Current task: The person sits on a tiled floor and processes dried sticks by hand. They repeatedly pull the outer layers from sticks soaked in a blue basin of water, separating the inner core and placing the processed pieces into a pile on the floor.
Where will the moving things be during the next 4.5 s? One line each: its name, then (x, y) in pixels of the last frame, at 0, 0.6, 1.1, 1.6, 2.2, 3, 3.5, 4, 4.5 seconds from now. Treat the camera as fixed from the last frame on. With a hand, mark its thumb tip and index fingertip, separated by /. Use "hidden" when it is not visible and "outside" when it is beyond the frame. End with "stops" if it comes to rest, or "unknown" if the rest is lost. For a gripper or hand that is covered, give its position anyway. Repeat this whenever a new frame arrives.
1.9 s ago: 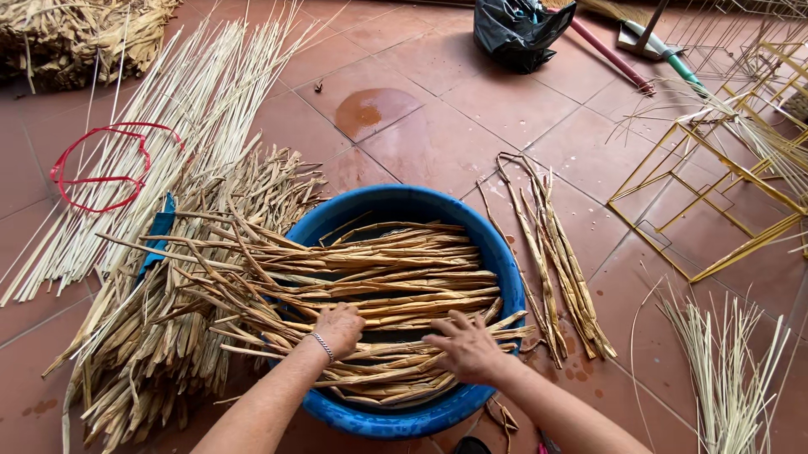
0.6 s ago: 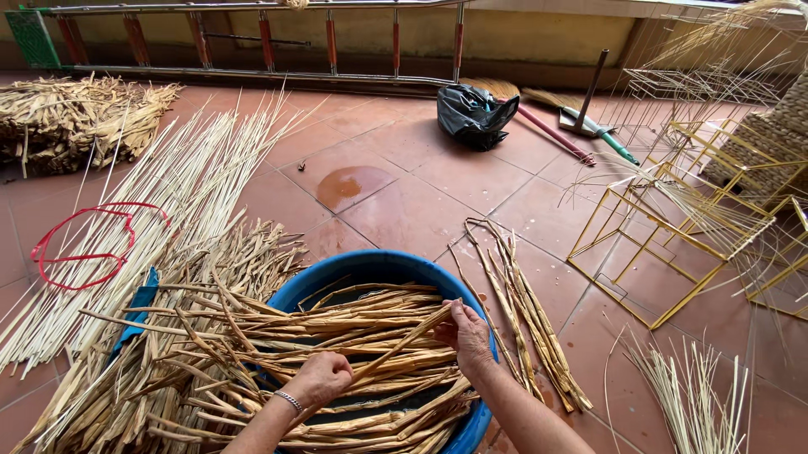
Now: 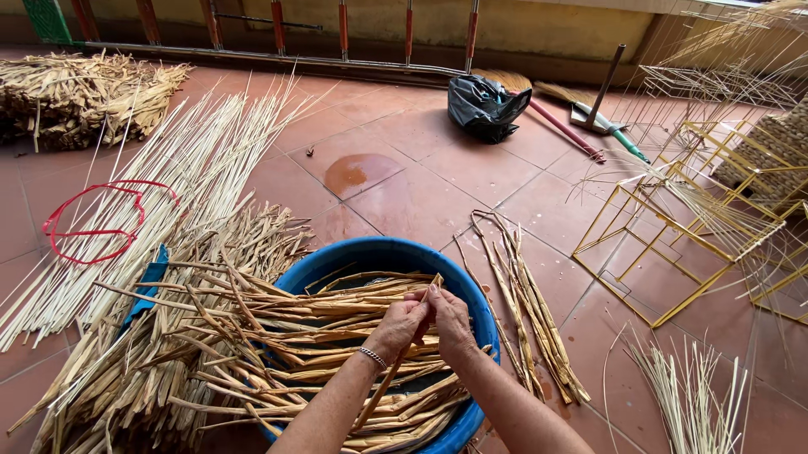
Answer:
long flattened tan stalk: (394, 366) (430, 354) (464, 349) (486, 383) (526, 378) (547, 421) (547, 419) outside outside
thick bundle of soaked tan stalks: (372, 419) (372, 419) (372, 419) (372, 419) (372, 419) (372, 419) (372, 419) (372, 419) (325, 395)
left hand: (428, 298)/(428, 323) (444, 324)/(449, 344) (446, 358)/(453, 379) (444, 407)/(449, 437) (426, 437)/outside outside outside (232, 411)/(237, 399) outside/(386, 404)
right hand: (434, 286)/(414, 295) (487, 256)/(477, 260) (550, 259)/(541, 262) (604, 287)/(593, 288) (647, 306)/(638, 305) (730, 341)/(713, 338) (735, 344)/(726, 341) (486, 366)/(498, 342) (430, 439)/(403, 402)

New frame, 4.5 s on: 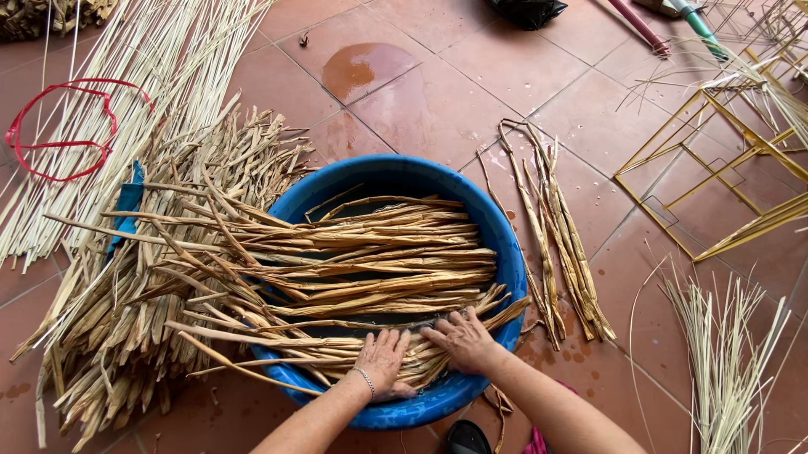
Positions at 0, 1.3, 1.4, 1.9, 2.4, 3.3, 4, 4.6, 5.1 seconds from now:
thick bundle of soaked tan stalks: (347, 352) (343, 325) (343, 337) (368, 348) (356, 351) (347, 357) (352, 352) (360, 353) (404, 337)
left hand: (414, 393)/(407, 331) (407, 379)/(410, 309) (428, 372)/(429, 304) (436, 354)/(433, 310) (408, 357)/(395, 349) (400, 336)/(396, 340) (400, 338)/(399, 338) (427, 387)/(413, 343) (424, 337)/(429, 322)
right hand: (450, 366)/(424, 330) (452, 338)/(444, 317) (446, 347)/(431, 315) (479, 280)/(469, 263) (463, 298)/(462, 298) (457, 319)/(458, 322) (452, 333)/(449, 327) (481, 304)/(480, 305) (530, 261)/(520, 255)

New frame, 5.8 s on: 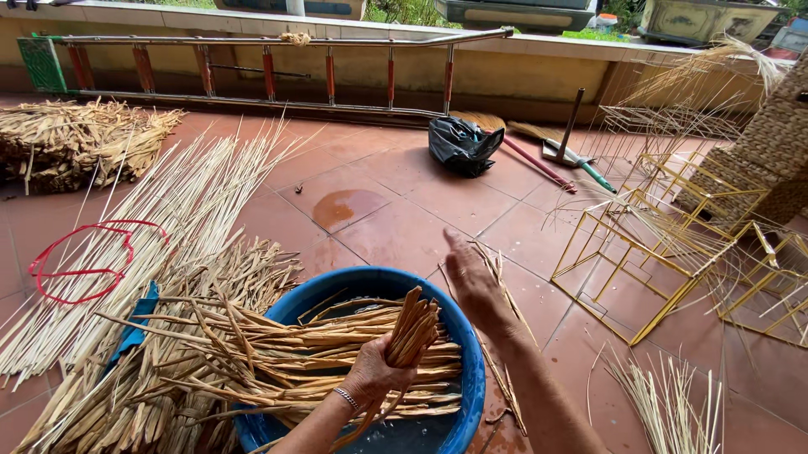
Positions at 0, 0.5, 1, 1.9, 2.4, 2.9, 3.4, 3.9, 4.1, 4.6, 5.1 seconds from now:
thick bundle of soaked tan stalks: (383, 372) (386, 348) (384, 347) (396, 349) (419, 344) (416, 351) (402, 358) (401, 366) (397, 367) (374, 337) (417, 323)
left hand: (418, 371)/(416, 346) (412, 340)/(410, 318) (401, 330)/(398, 314) (416, 343)/(417, 334) (440, 368)/(437, 343) (442, 376)/(440, 358) (429, 361)/(419, 365) (427, 362)/(415, 367) (424, 365)/(412, 368) (402, 305)/(400, 311) (430, 358)/(409, 318)
right hand: (450, 258)/(450, 231) (401, 331)/(393, 315) (408, 327)/(400, 320) (428, 318)/(419, 310) (412, 341)/(457, 289) (428, 308)/(428, 306) (419, 285)/(413, 313) (410, 295)/(406, 315) (408, 296)/(407, 317) (389, 387)/(383, 329) (422, 318)/(421, 319)

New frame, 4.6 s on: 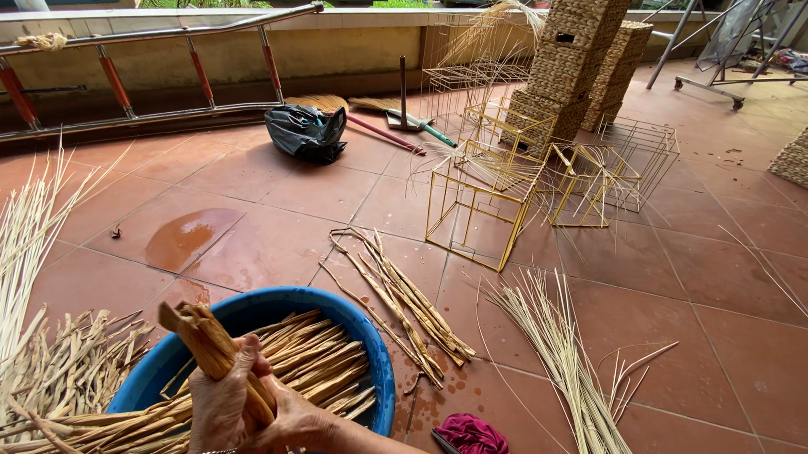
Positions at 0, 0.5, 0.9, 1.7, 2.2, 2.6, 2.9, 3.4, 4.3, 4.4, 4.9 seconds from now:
thick bundle of soaked tan stalks: (240, 378) (291, 341) (321, 341) (299, 401) (414, 307) (405, 313) stops
left hand: (249, 341)/(251, 346) (297, 385)/(272, 345) (314, 416)/(307, 398) (262, 402)/(272, 399) (334, 380)/(335, 368) outside/(283, 447) outside/(294, 433) outside/(288, 453) outside outside (310, 443)/(315, 437)
right hand: (243, 448)/(234, 375) (276, 345)/(279, 346) (309, 318)/(314, 315) (431, 360)/(424, 363) (470, 335)/(463, 340) (455, 344)/(436, 363) (424, 349)/(417, 351) (323, 447)/outside (312, 426)/(307, 416) (311, 428)/(308, 419) (321, 417)/(313, 413)

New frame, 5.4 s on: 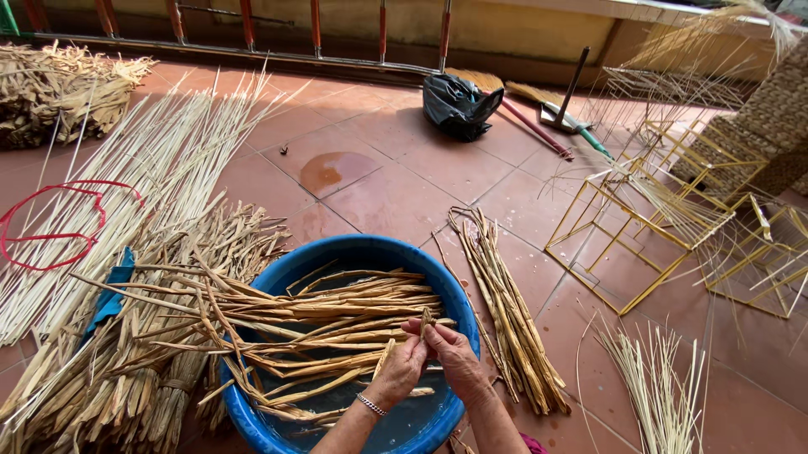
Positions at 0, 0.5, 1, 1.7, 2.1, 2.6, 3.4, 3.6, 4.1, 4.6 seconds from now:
small bunch of soaked tan stalks: (394, 385) (415, 380) (434, 382) (437, 407) (408, 394) (385, 447) (389, 426) (397, 409) (419, 408) (411, 447)
left hand: (424, 338)/(433, 340) (440, 352)/(437, 360) (439, 377)/(433, 384) (413, 411)/(405, 417) (359, 420)/(353, 420) (378, 382)/(369, 364) (414, 366)/(410, 373) (427, 370)/(422, 373) (396, 421)/(388, 426) (327, 407)/(331, 396)
right hand: (428, 325)/(410, 325) (473, 294)/(461, 299) (517, 300)/(505, 302) (574, 329)/(566, 327) (546, 318)/(536, 318) (428, 356)/(430, 363) (418, 360)/(407, 360) (441, 341)/(432, 344) (527, 328)/(522, 327) (444, 345)/(436, 352)

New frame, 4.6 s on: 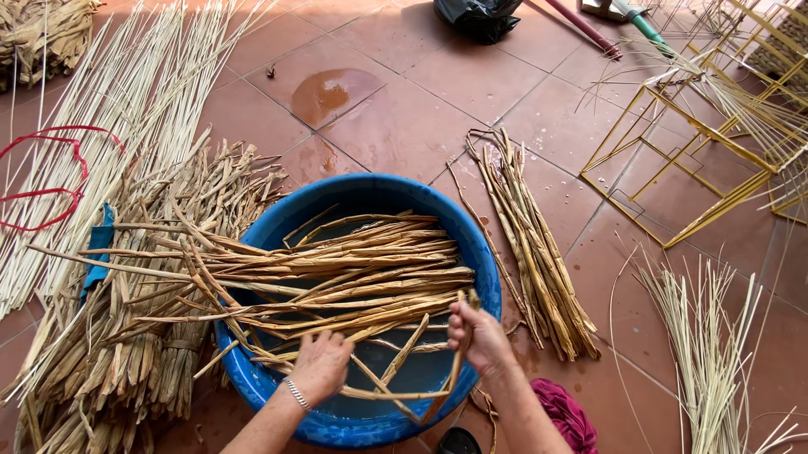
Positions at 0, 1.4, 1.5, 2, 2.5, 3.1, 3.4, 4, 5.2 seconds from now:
small bunch of soaked tan stalks: (429, 410) (423, 362) (442, 355) (452, 347) (413, 402) (418, 389) (424, 372) (421, 355) (422, 392)
left hand: (341, 366)/(344, 353) (440, 347)/(433, 355) (431, 360)/(424, 369) (356, 381)/(354, 381) (423, 353)/(414, 342) (446, 332)/(445, 333) (448, 341)/(444, 344) (370, 378)/(364, 382) (445, 315)/(446, 317)
right hand: (465, 301)/(456, 309) (511, 279)/(511, 281) (539, 279)/(541, 284) (570, 292)/(559, 292) (455, 315)/(456, 318) (456, 316)/(444, 318) (483, 304)/(474, 304) (529, 286)/(522, 286) (455, 312)/(448, 313)

